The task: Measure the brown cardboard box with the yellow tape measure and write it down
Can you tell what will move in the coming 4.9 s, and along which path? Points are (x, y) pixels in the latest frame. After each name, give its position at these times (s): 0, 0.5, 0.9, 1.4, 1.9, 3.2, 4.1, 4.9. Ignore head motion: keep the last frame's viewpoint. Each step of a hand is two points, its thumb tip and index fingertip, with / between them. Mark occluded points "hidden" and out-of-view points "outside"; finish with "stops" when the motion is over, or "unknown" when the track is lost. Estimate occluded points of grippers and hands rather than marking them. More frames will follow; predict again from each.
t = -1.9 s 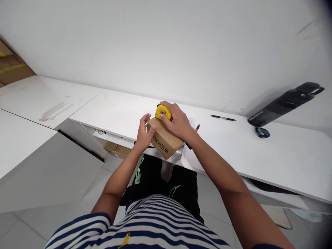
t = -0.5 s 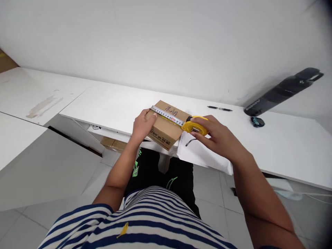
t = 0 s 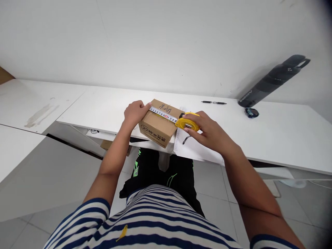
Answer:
brown cardboard box: (160, 123) (160, 123) (160, 123) (160, 123) (156, 110) stops
yellow tape measure: (189, 122) (190, 124) (190, 124) (189, 125) (184, 137) (161, 150) (165, 158) (164, 158)
red pen: (187, 116) (187, 116) (187, 116) (187, 116) (187, 116) (200, 118) stops
right hand: (185, 129)/(181, 119) (187, 130)/(183, 120) (187, 130)/(183, 119) (187, 131)/(185, 116) (182, 143)/(199, 132) (194, 111)/(187, 120) (188, 117)/(189, 124) (189, 118)/(190, 124)

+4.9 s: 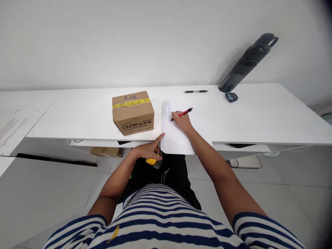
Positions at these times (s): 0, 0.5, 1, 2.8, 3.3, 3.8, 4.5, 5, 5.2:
brown cardboard box: (133, 113) (133, 113) (133, 113) (133, 113) (133, 113) (133, 113) (137, 120) (129, 127) (129, 127)
yellow tape measure: (154, 158) (153, 158) (155, 155) (183, 112) (184, 112) (185, 112) (181, 113) (180, 118) (158, 121)
red pen: (182, 114) (182, 114) (183, 113) (171, 118) stops
left hand: (161, 160)/(162, 134) (161, 160)/(162, 135) (163, 158)/(167, 137) (159, 181)/(156, 194) (159, 177)/(159, 185) (154, 173)/(150, 180) (140, 134)/(136, 108) (146, 115)/(149, 116) (147, 105)/(151, 119)
right hand: (172, 113)/(174, 120) (173, 113)/(174, 120) (174, 113)/(174, 120) (175, 113)/(185, 104) unknown

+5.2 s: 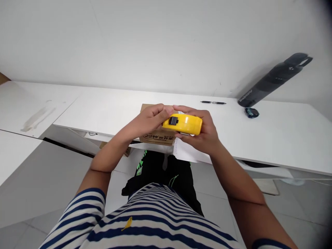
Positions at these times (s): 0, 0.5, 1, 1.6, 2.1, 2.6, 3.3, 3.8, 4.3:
yellow tape measure: (183, 124) (209, 111) (193, 114) (189, 136) (159, 136) (173, 131) (181, 107) (195, 110) (197, 114)
left hand: (176, 108)/(173, 122) (140, 102)/(134, 108) (146, 112)/(140, 118) (144, 88)/(142, 94) (166, 105)/(161, 111) (168, 96)/(166, 100) (159, 136)/(151, 119) unknown
right hand: (175, 140)/(184, 119) (202, 122)/(215, 102) (189, 121)/(193, 107) (175, 141)/(195, 127) (153, 138)/(154, 128) (165, 136)/(175, 124) (175, 115)/(189, 96) (186, 115)/(208, 100) (185, 119)/(210, 106)

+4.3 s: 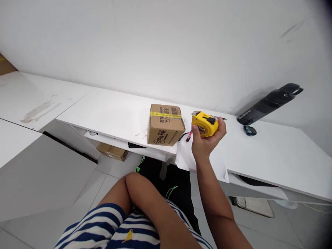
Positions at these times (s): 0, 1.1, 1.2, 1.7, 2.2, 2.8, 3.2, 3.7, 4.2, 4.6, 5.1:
yellow tape measure: (204, 124) (198, 109) (196, 113) (198, 113) (171, 128) (188, 149) (195, 154) stops
red pen: (189, 136) (189, 136) (189, 136) (189, 136) (189, 136) (189, 136) (190, 122) (202, 134) (202, 134) (204, 133) (205, 134)
left hand: (195, 145)/(183, 132) (153, 106)/(144, 114) (155, 112)/(144, 118) (151, 102)/(143, 111) (171, 93)/(166, 100) (184, 143)/(194, 150) (200, 166)/(198, 142) (200, 166)/(198, 145) stops
right hand: (193, 128)/(217, 118) (193, 117)/(194, 99) (193, 120)/(192, 104) (192, 122)/(202, 101) (167, 130)/(171, 112) (214, 167)/(209, 141) (198, 126)/(197, 124) (191, 127)/(191, 136) (190, 130)/(194, 137) stops

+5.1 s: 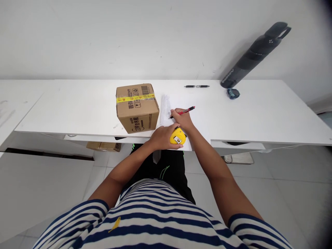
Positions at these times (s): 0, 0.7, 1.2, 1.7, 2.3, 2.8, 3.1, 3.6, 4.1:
brown cardboard box: (137, 108) (137, 108) (137, 108) (137, 108) (137, 108) (137, 108) (137, 108) (137, 108) (133, 117)
yellow tape measure: (178, 136) (178, 136) (177, 138) (177, 133) (172, 83) (165, 91) (160, 119) (139, 119) (165, 108)
red pen: (183, 112) (185, 111) (178, 112) (166, 123) stops
left hand: (181, 146)/(179, 126) (182, 146)/(180, 126) (181, 149)/(177, 125) (161, 166)/(158, 115) (106, 96)/(100, 102) (122, 102)/(114, 109) (118, 70)/(115, 75) (134, 88)/(129, 93) (148, 117)/(146, 97)
right hand: (171, 111)/(174, 118) (174, 110)/(176, 117) (177, 108)/(175, 105) (171, 147)/(168, 126) (172, 92)/(177, 69) (165, 97)/(170, 78) (146, 130)/(166, 109) (127, 127)/(131, 109) (155, 119)/(198, 97)

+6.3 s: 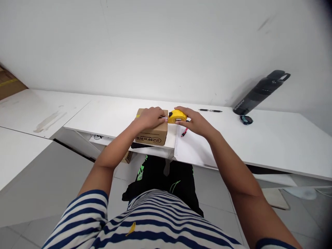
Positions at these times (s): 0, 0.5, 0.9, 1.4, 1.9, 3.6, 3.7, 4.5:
yellow tape measure: (177, 117) (176, 116) (179, 118) (178, 116) (178, 115) (175, 161) stops
red pen: (185, 131) (185, 131) (185, 131) (185, 131) (185, 131) hidden (197, 128) (198, 129)
left hand: (167, 120)/(164, 121) (144, 116)/(147, 115) (133, 117)/(137, 116) (133, 125)/(138, 117) (141, 130)/(138, 119) (184, 162)/(177, 140) stops

